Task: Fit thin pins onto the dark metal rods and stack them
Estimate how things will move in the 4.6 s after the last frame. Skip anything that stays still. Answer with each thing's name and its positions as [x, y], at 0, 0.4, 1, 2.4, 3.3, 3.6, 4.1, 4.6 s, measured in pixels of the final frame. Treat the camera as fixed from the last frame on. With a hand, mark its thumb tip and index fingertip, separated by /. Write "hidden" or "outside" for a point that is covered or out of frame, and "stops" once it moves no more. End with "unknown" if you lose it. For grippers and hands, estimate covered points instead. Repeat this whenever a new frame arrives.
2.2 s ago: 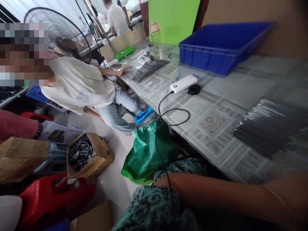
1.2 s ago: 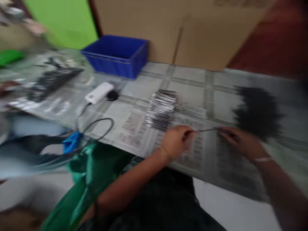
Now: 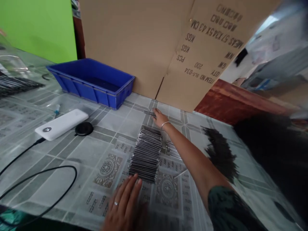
thin silver pin: [181, 173] [181, 173] [181, 173] [183, 181] [184, 182] [184, 182] [182, 186] [165, 170]
dark metal rod: hidden hidden hidden [207, 190] [207, 191] [208, 192] [200, 194] [179, 176]
left hand: [142, 203]/[141, 181] [138, 203]/[141, 182] [144, 203]/[147, 187] [176, 185]/[172, 181] [176, 185]/[173, 181] [176, 185]/[173, 181] [178, 189]/[178, 185] [168, 179]/[163, 163]
right hand: [153, 117]/[152, 109] [152, 123]/[151, 122] [162, 125]/[159, 122] [201, 188]/[198, 184] [201, 188]/[198, 185] [201, 189]/[198, 186] [194, 193]/[191, 188] [173, 175]/[170, 173]

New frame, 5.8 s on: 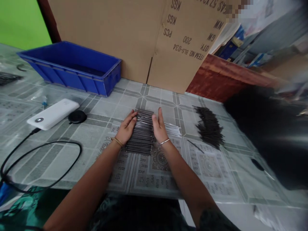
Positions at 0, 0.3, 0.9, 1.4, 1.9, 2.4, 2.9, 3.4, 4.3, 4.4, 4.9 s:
dark metal rod: [196, 146] [196, 146] [194, 149] [192, 151] [193, 150] [194, 157] [190, 158] [190, 157] [170, 153] [165, 151] hidden
left hand: [136, 118]/[138, 113] [137, 119]/[135, 110] [136, 119]/[132, 107] [171, 138]/[172, 135] [172, 135]/[170, 134] [168, 160]/[171, 154] [169, 159]/[172, 154] [169, 159]/[172, 154] [168, 159]/[165, 141] [161, 156]/[159, 140] [133, 116]/[130, 112]
right hand: [152, 116]/[155, 108] [146, 130]/[145, 120] [184, 138]/[182, 130] [194, 154]/[192, 151] [195, 155]/[190, 149] [193, 158]/[187, 154] [187, 157]/[182, 154] [187, 157]/[182, 154] [165, 152]/[163, 147] [159, 150]/[158, 149] [135, 124]/[139, 113]

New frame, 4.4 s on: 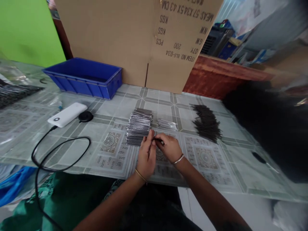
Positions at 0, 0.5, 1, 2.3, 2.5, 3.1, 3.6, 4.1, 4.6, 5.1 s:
dark metal rod: hidden hidden hidden hidden hidden hidden [189, 152] [189, 145] [188, 142] [188, 142]
left hand: [155, 144]/[153, 130] [131, 113]/[130, 110] [137, 118]/[134, 111] [163, 139]/[166, 137] [163, 140]/[166, 138] [163, 140]/[165, 138] [162, 140]/[166, 137] [166, 139]/[166, 137] stops
right hand: [155, 141]/[154, 140] [134, 119]/[137, 111] [143, 120]/[150, 109] [194, 123]/[192, 123] [196, 124]/[192, 124] [196, 116]/[192, 113] [192, 113]/[191, 109] [187, 145]/[184, 144] [184, 141]/[181, 138] [185, 140]/[182, 139]

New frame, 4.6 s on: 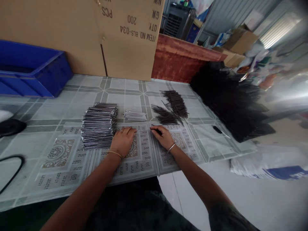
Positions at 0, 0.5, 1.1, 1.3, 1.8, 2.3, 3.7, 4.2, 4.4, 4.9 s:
dark metal rod: [157, 131] [157, 131] [152, 133] [141, 131] hidden hidden hidden hidden hidden hidden
dark metal rod: [156, 126] [156, 126] [156, 126] [156, 126] [156, 126] [153, 126] [159, 131] [156, 129] [151, 132] [127, 131]
left hand: [135, 134]/[136, 132] [134, 135]/[136, 132] [136, 134]/[138, 129] [134, 130]/[134, 122] [88, 123]/[79, 112] [114, 131]/[117, 119] [133, 134]/[137, 132] unknown
right hand: [153, 131]/[150, 129] [153, 131]/[150, 129] [148, 133]/[145, 131] [137, 133]/[137, 132] [90, 120]/[92, 120] [155, 129]/[152, 126] [153, 131]/[150, 129] [150, 132]/[148, 129] [144, 134]/[143, 129] [126, 130]/[123, 130]

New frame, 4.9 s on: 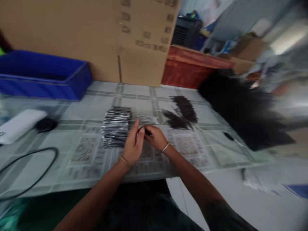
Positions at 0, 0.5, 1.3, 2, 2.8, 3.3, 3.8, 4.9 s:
left hand: [141, 130]/[139, 119] [100, 115]/[100, 111] [104, 118]/[100, 111] [144, 130]/[145, 126] [143, 135]/[145, 132] [143, 136]/[146, 134] [147, 136]/[146, 135] [144, 136]/[147, 131]
right hand: [140, 132]/[137, 131] [111, 120]/[112, 113] [132, 120]/[136, 110] [170, 128]/[168, 123] [177, 122]/[175, 120] [173, 107]/[172, 106] unknown

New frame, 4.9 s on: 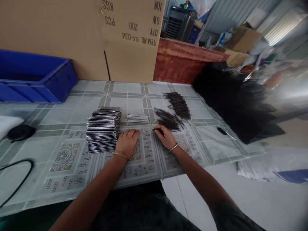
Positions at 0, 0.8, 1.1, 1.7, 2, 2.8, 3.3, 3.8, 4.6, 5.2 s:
dark metal rod: [159, 130] [158, 134] [146, 134] hidden hidden hidden hidden hidden hidden hidden
thin silver pin: hidden hidden hidden hidden hidden [143, 123] [146, 136] [147, 136] hidden hidden
dark metal rod: hidden hidden hidden hidden hidden hidden hidden [172, 141] [168, 134] hidden
left hand: [135, 138]/[139, 132] [137, 138]/[142, 134] [139, 133]/[138, 125] [94, 126]/[93, 117] [106, 130]/[104, 118] [135, 124]/[136, 125] [138, 141]/[141, 140] [139, 143]/[143, 139] unknown
right hand: [156, 131]/[153, 129] [153, 133]/[151, 132] [142, 135]/[141, 134] [95, 125]/[93, 123] [144, 117]/[141, 115] [164, 129]/[162, 126] [165, 121]/[163, 120] [156, 107]/[155, 106] [171, 136]/[169, 134] [152, 144]/[151, 140]

